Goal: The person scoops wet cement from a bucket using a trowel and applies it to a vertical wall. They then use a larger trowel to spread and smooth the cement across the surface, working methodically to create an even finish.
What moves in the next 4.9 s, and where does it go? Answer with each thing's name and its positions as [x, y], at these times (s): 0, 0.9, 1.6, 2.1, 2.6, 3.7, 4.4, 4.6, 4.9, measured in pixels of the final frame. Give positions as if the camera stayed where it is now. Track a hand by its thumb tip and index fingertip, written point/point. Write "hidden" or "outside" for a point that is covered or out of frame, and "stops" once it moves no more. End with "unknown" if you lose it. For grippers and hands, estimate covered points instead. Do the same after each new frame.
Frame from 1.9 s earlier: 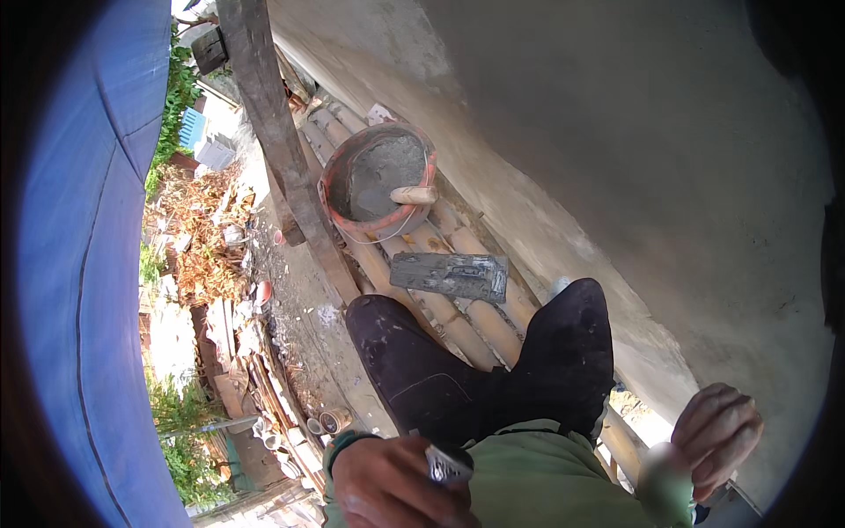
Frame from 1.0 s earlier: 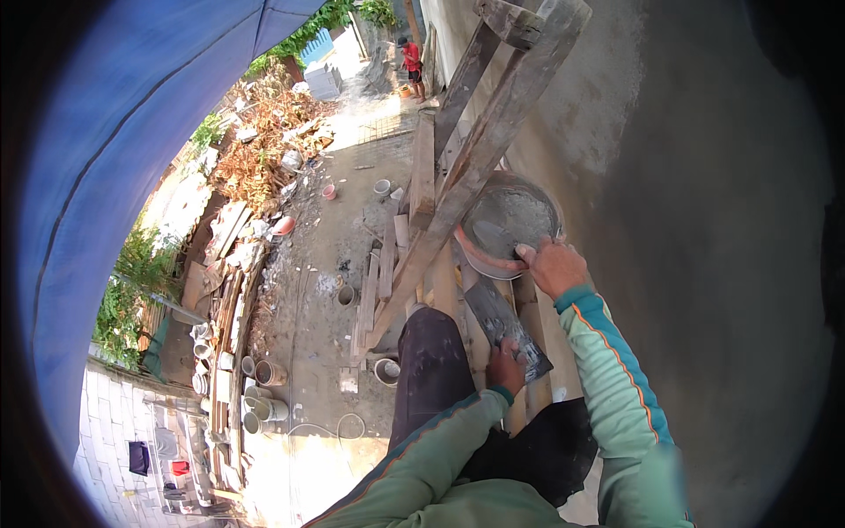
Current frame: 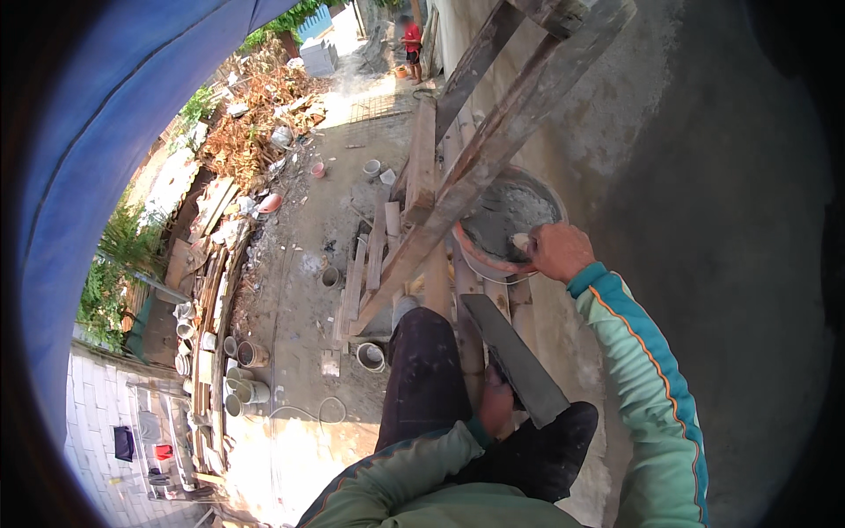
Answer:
large rectangular finishing trowel: [515, 360] [507, 387] [507, 262] [573, 307] [621, 455] [641, 409] [636, 438] [635, 433] [762, 457]
small pointed trowel with wooden handle: [520, 242] [591, 238] [588, 261] [566, 262] [545, 262] stops
left hand: [516, 373]/[511, 357] [493, 404]/[527, 400] [516, 287]/[527, 268] [541, 331]/[565, 323] [603, 475]/[613, 472] [639, 417]/[642, 413] [639, 442]/[639, 436] [630, 442]/[631, 438] [760, 470]/[752, 470]
right hand: [530, 249]/[540, 245] [623, 299]/[611, 286] [599, 305]/[611, 283] [578, 283]/[570, 272] outside stops

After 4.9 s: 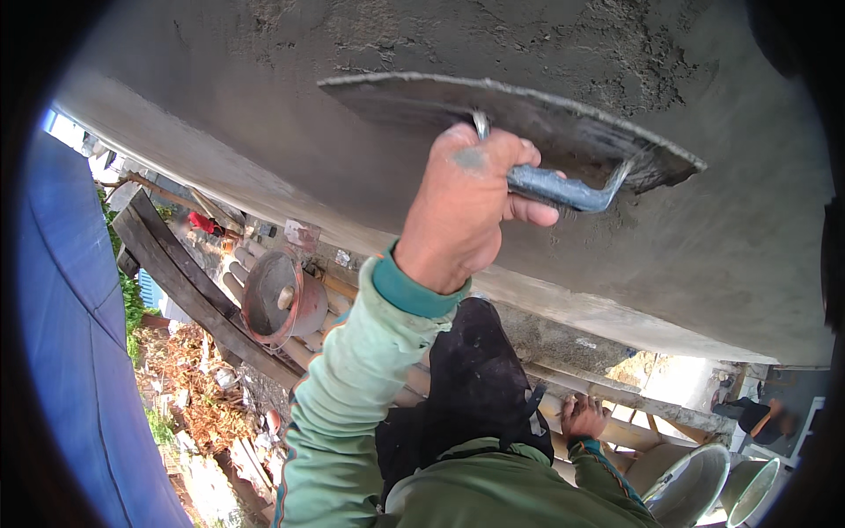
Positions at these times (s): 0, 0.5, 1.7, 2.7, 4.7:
large rectangular finishing trowel: [522, 125] [514, 276] [531, 248] [683, 302] [582, 301]
left hand: [519, 140]/[529, 152] [531, 305]/[532, 299] [547, 267]/[551, 246] [659, 322]/[657, 309] [607, 324]/[607, 312]

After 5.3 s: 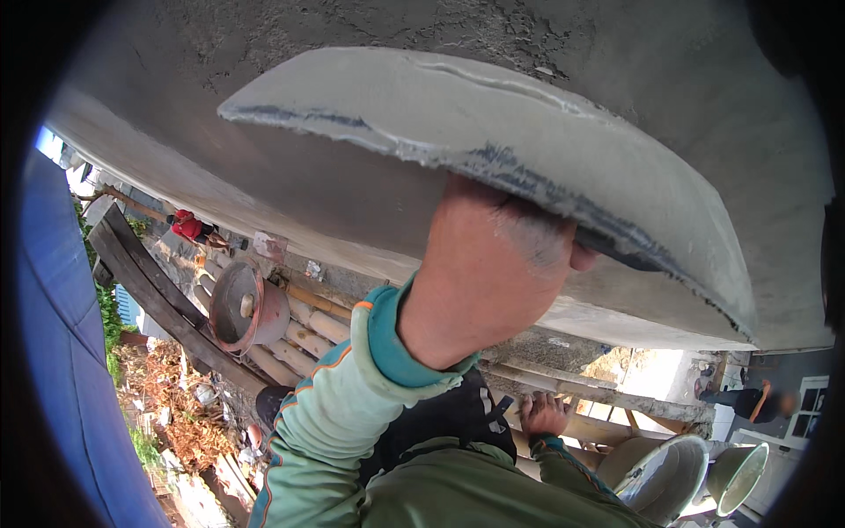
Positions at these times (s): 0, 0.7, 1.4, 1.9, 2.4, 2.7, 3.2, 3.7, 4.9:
large rectangular finishing trowel: [508, 139] [559, 258] [505, 261] [419, 280] [375, 223] [583, 284] [409, 253] [417, 268] [386, 266]
left hand: [546, 233]/[563, 210] [556, 286]/[544, 274] [525, 273]/[527, 277] [439, 306]/[442, 298] [386, 242]/[390, 233] [567, 300]/[564, 287] [415, 251]/[423, 263] [434, 290]/[434, 277] [399, 285]/[399, 276]

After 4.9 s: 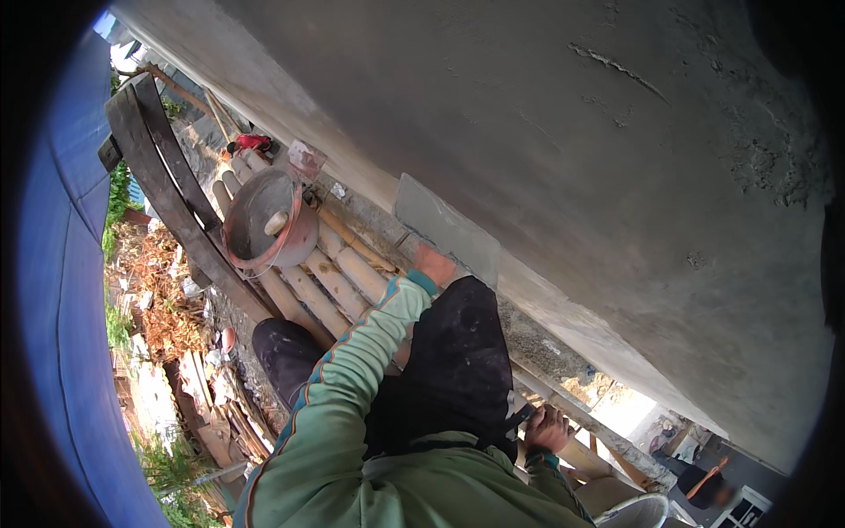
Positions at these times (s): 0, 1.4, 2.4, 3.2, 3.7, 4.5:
large rectangular finishing trowel: [446, 227] [575, 151] [549, 240] [382, 144] [584, 287] [437, 194]
left hand: [455, 252]/[456, 242] [571, 164]/[577, 186] [530, 256]/[525, 248] [379, 167]/[378, 154] [578, 303]/[581, 292] [429, 208]/[428, 200]

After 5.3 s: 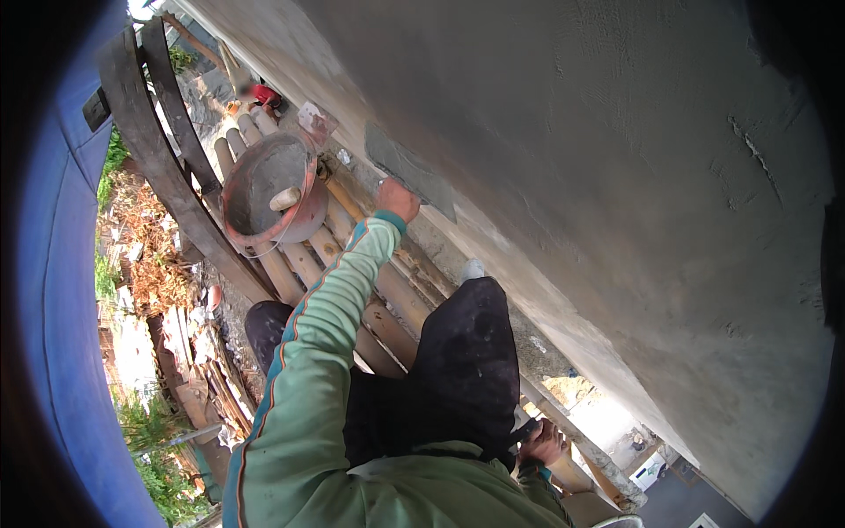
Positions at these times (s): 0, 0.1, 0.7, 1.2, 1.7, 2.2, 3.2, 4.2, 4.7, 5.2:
large rectangular finishing trowel: [411, 172] [403, 144] [562, 244] [556, 311] [530, 238] [536, 132] [711, 313] [629, 276] [431, 203] [449, 156]
left hand: [410, 198]/[407, 183] [403, 165]/[399, 150] [545, 265]/[542, 248] [562, 328]/[565, 328] [534, 250]/[536, 257] [524, 96]/[535, 112] [667, 323]/[666, 310] [598, 283]/[598, 274] [431, 234]/[435, 223] [443, 172]/[439, 160]

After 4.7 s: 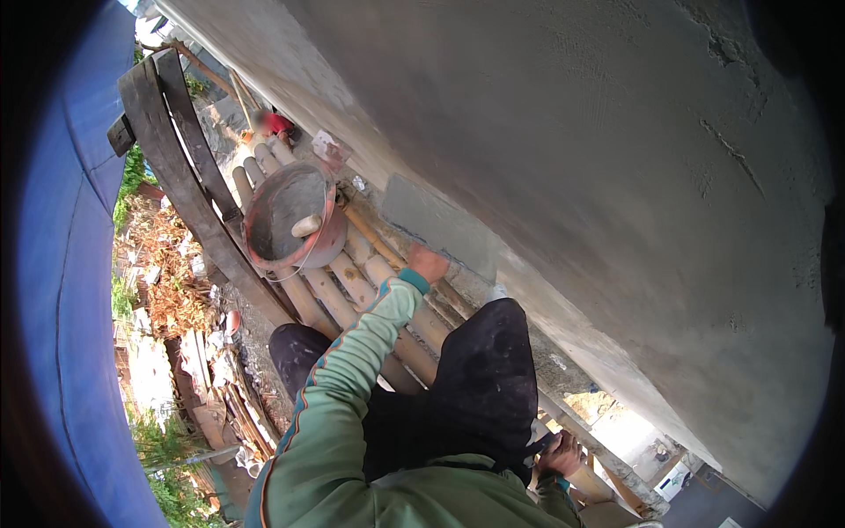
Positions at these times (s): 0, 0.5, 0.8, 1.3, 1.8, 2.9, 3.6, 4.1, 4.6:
large rectangular finishing trowel: [441, 227] [455, 181] [522, 257] [413, 148] [638, 332] [454, 206] [611, 342] [540, 259] [687, 153]
left hand: [442, 257]/[445, 247] [450, 197]/[446, 186] [516, 267]/[515, 258] [417, 174]/[415, 160] [609, 328]/[608, 321] [451, 223]/[452, 212] [599, 359]/[603, 347] [543, 266]/[541, 266] [626, 123]/[639, 161]

